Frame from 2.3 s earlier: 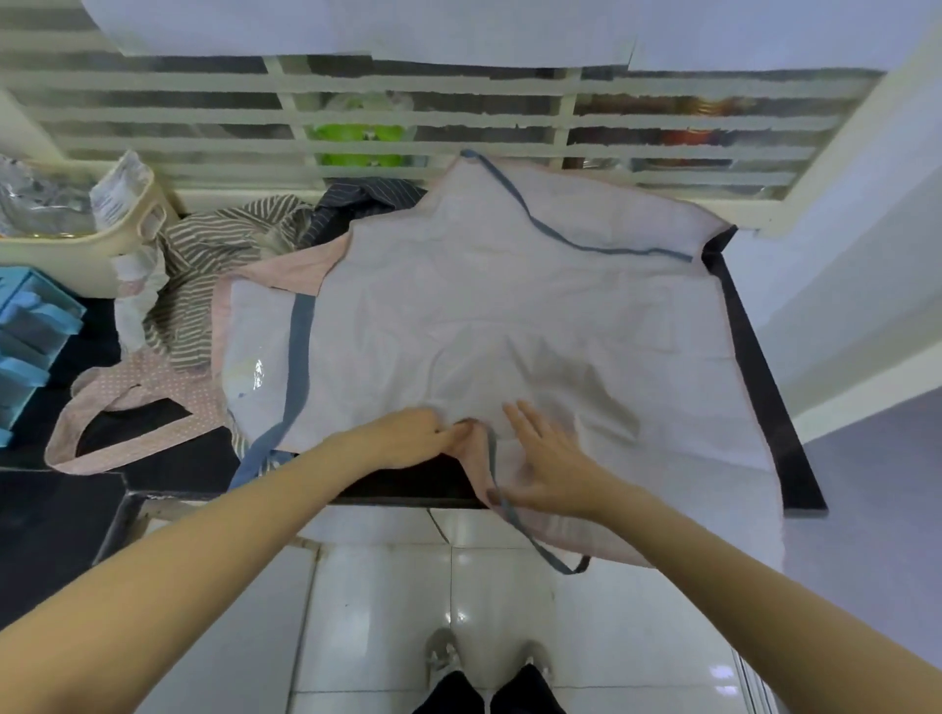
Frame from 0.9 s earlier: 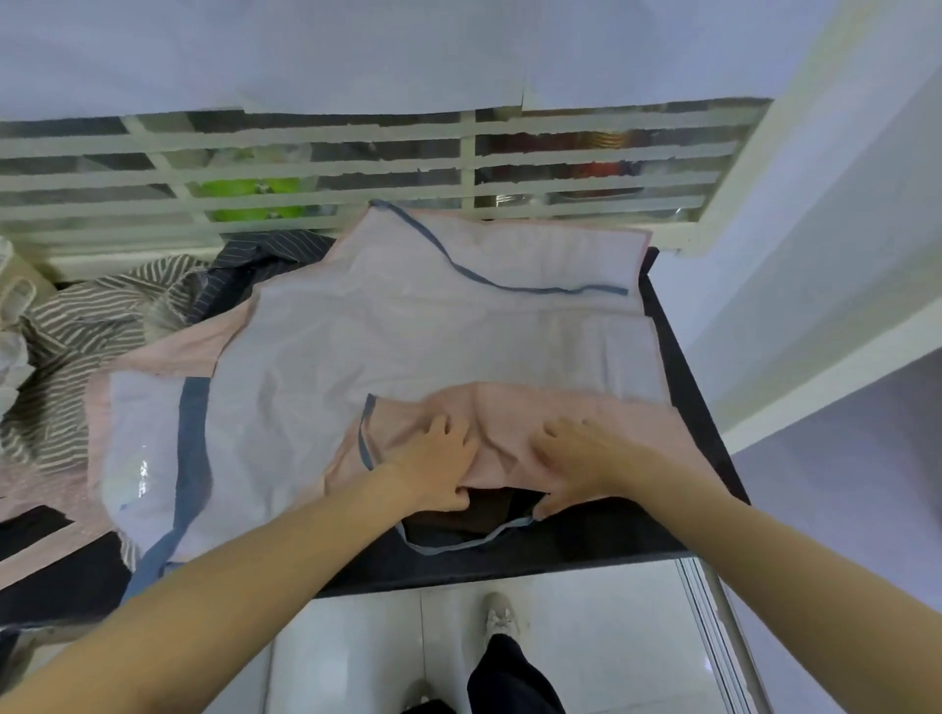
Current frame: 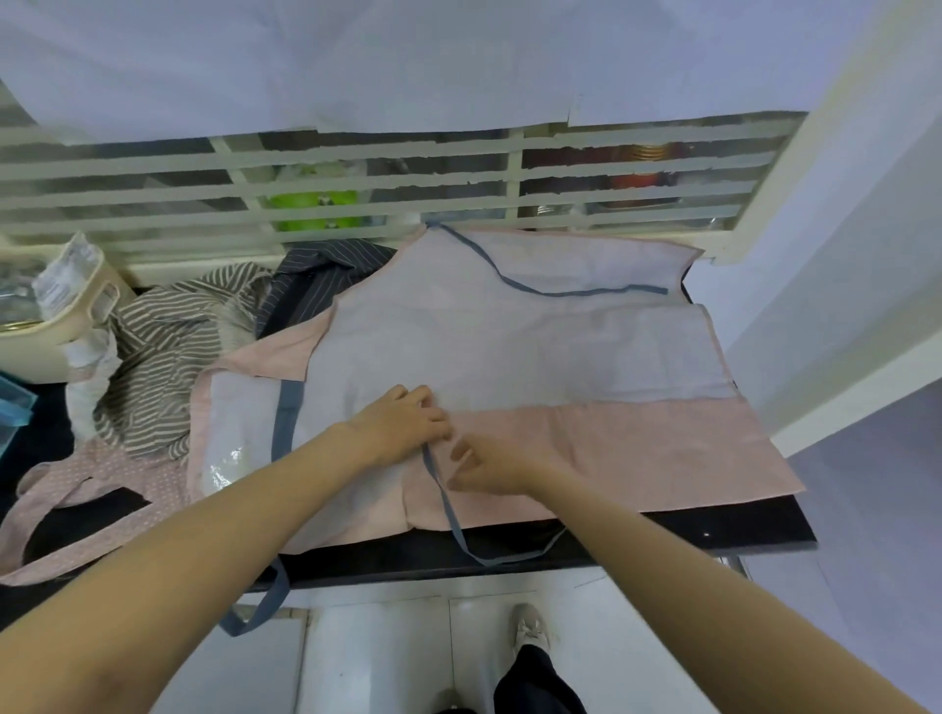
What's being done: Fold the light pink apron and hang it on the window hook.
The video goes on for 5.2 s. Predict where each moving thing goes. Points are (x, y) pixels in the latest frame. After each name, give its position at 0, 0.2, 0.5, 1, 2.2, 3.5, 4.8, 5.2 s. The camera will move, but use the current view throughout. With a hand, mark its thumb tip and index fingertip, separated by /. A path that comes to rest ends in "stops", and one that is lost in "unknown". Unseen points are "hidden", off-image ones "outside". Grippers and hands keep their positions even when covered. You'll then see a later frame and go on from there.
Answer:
light pink apron with blue straps: (478, 383) (478, 380) (484, 383) (463, 390) (497, 385) (528, 377) (496, 428) (497, 424)
left hand: (430, 428)/(456, 427) (445, 412)/(435, 410) (447, 403)/(440, 411) (413, 490)/(389, 482) (474, 355)/(471, 360) (460, 231)/(452, 230) (496, 358)/(496, 353) (466, 409)/(465, 410)
right hand: (444, 483)/(450, 461) (448, 448)/(446, 454) (598, 361)/(607, 365) (480, 489)/(462, 431) (595, 310)/(601, 321) (632, 246)/(631, 247) (572, 334)/(574, 334) (662, 370)/(674, 378)

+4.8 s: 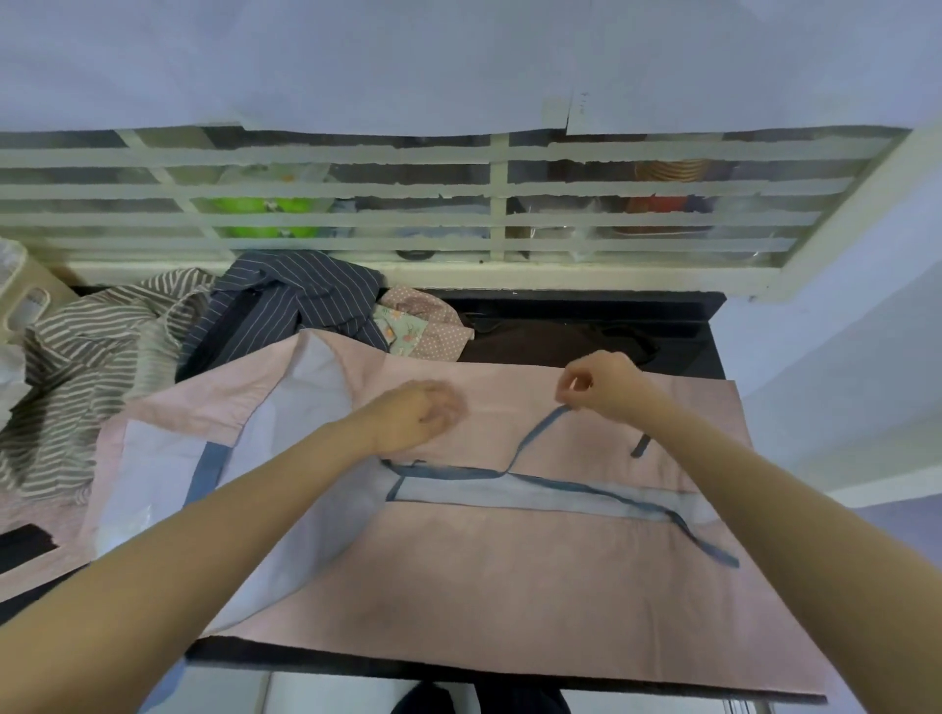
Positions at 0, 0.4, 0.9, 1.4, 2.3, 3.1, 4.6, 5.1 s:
light pink apron with blue straps: (449, 501) (451, 497) (422, 499) (407, 489) (422, 484) (438, 480) (412, 544) (380, 542)
left hand: (457, 416)/(463, 404) (416, 474)/(414, 475) (227, 395)/(244, 348) outside (342, 332)/(368, 299) (398, 337)/(409, 336) (199, 480)/(209, 449) (131, 504)/(109, 531)
right hand: (554, 394)/(558, 390) (660, 452)/(673, 466) (394, 525)/(384, 463) (404, 495)/(381, 449) (521, 413)/(509, 369) (582, 397)/(568, 355) (397, 510)/(387, 476) (278, 475)/(265, 473)

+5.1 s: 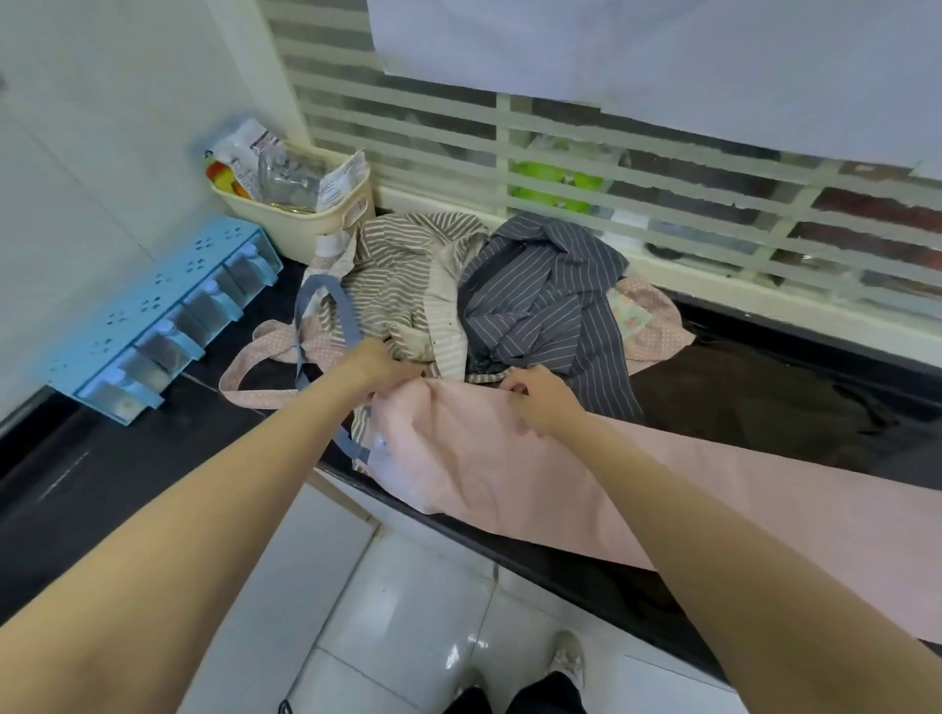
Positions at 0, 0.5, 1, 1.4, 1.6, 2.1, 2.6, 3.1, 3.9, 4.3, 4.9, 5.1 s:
light pink apron with blue straps: (581, 478) (582, 440) (592, 427) (584, 393) (593, 396) (593, 408) (627, 412) (632, 426) (646, 416) stops
left hand: (420, 367)/(397, 381) (397, 315)/(407, 314) (426, 265)/(435, 269) (420, 234)/(436, 200) (526, 362)/(558, 351) (673, 514)/(695, 493) (718, 534)/(727, 511) (842, 603)/(848, 574) (909, 657)/(853, 584) (835, 583)/(818, 600) (832, 574)/(807, 586) (811, 582)/(805, 590)
right hand: (520, 390)/(501, 387) (536, 351)/(527, 354) (531, 343)/(525, 346) (546, 290)/(551, 246) (588, 375)/(570, 370) (762, 586)/(770, 522) (854, 595)/(824, 530) (913, 505)/(896, 476) (863, 502)/(839, 492) (843, 469)/(850, 491) (853, 476)/(839, 495) (847, 474)/(839, 493)

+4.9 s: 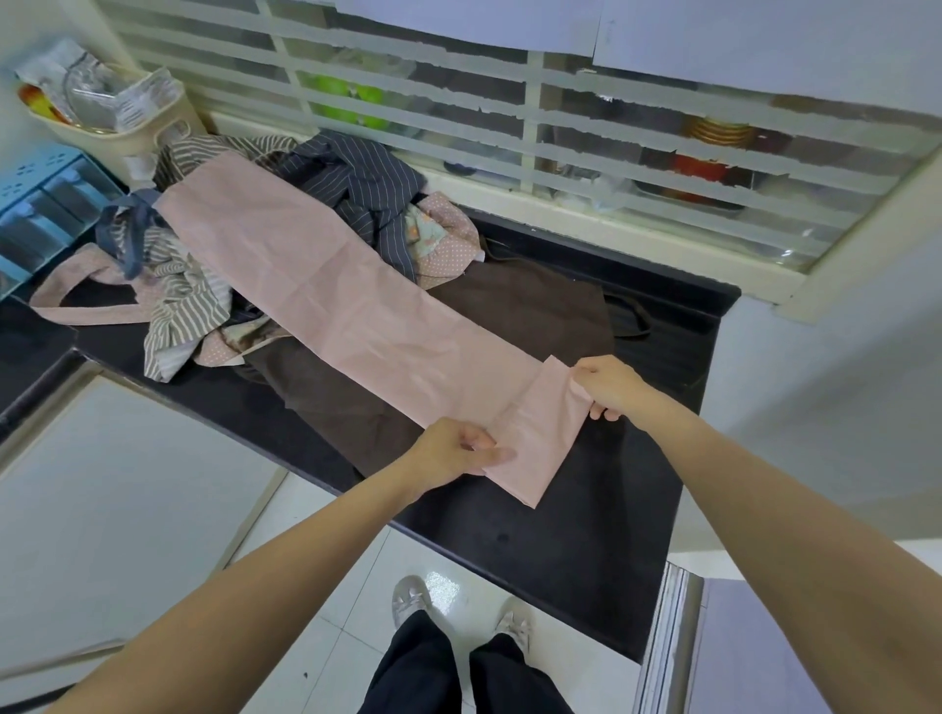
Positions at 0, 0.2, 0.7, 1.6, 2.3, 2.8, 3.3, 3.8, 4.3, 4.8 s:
light pink apron with blue straps: (375, 321) (375, 322) (376, 319) (377, 320) (357, 316) (350, 309) (355, 309) (363, 306) (352, 314) (345, 312)
left hand: (515, 451)/(499, 464) (506, 461)/(501, 468) (493, 433)/(475, 442) (482, 448)/(502, 422) (454, 458)/(454, 443) (413, 403)/(401, 389) (427, 455)/(448, 406) (383, 440)/(382, 428) (391, 452)/(380, 415) (386, 458)/(373, 413)
right hand: (583, 374)/(571, 392) (580, 373)/(572, 391) (582, 384)/(579, 385) (590, 410)/(530, 376) (535, 375)/(533, 385) (533, 369)/(530, 370) (540, 387)/(481, 355) (481, 375)/(490, 389) (462, 380)/(470, 399) (484, 414)/(426, 382)

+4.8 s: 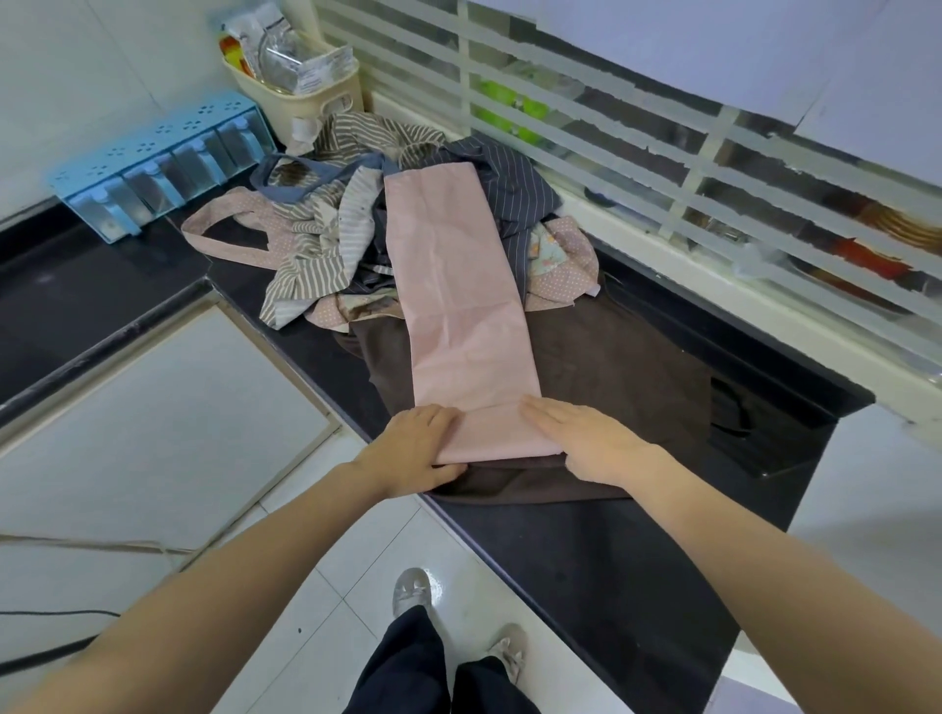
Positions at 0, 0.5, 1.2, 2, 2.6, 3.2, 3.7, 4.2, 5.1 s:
light pink apron with blue straps: (464, 312) (466, 316) (466, 317) (463, 308) (479, 343) (479, 334) (486, 323) (474, 340) (484, 358)
left hand: (470, 463)/(460, 414) (411, 404)/(413, 413) (403, 404)/(404, 373) (406, 387)/(411, 378) (393, 389)/(394, 376) (425, 415)/(452, 367) (432, 334)/(417, 352) (427, 341)/(408, 349) (462, 331)/(458, 311)
right hand: (569, 446)/(519, 399) (518, 395)/(529, 419) (532, 383)/(537, 403) (497, 397)/(497, 373) (513, 387)/(520, 413) (486, 426)/(487, 369) (520, 348)/(531, 374) (473, 398)/(485, 352) (475, 356)/(508, 323)

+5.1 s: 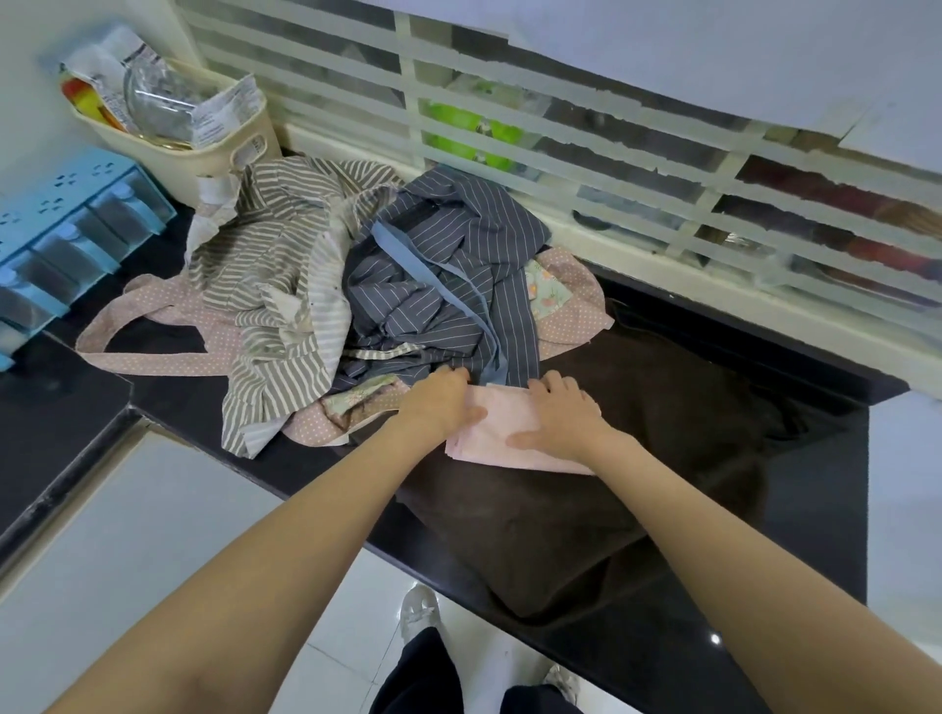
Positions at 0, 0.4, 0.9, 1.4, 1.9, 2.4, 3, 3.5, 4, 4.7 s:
light pink apron with blue straps: (512, 428) (528, 440) (572, 434) (696, 261) (656, 246) (539, 48) outside (599, 48) outside hidden
left hand: (482, 405)/(466, 378) (502, 397)/(490, 387) (539, 303)/(515, 334) (564, 248)/(580, 312) (628, 187)/(633, 175) (470, 31)/(484, 37) outside outside outside unknown
right hand: (504, 430)/(525, 379) (515, 422)/(504, 394) (560, 395)/(547, 401) (718, 213)/(699, 206) (635, 133)/(631, 167) (639, 88)/(607, 137) outside outside outside unknown

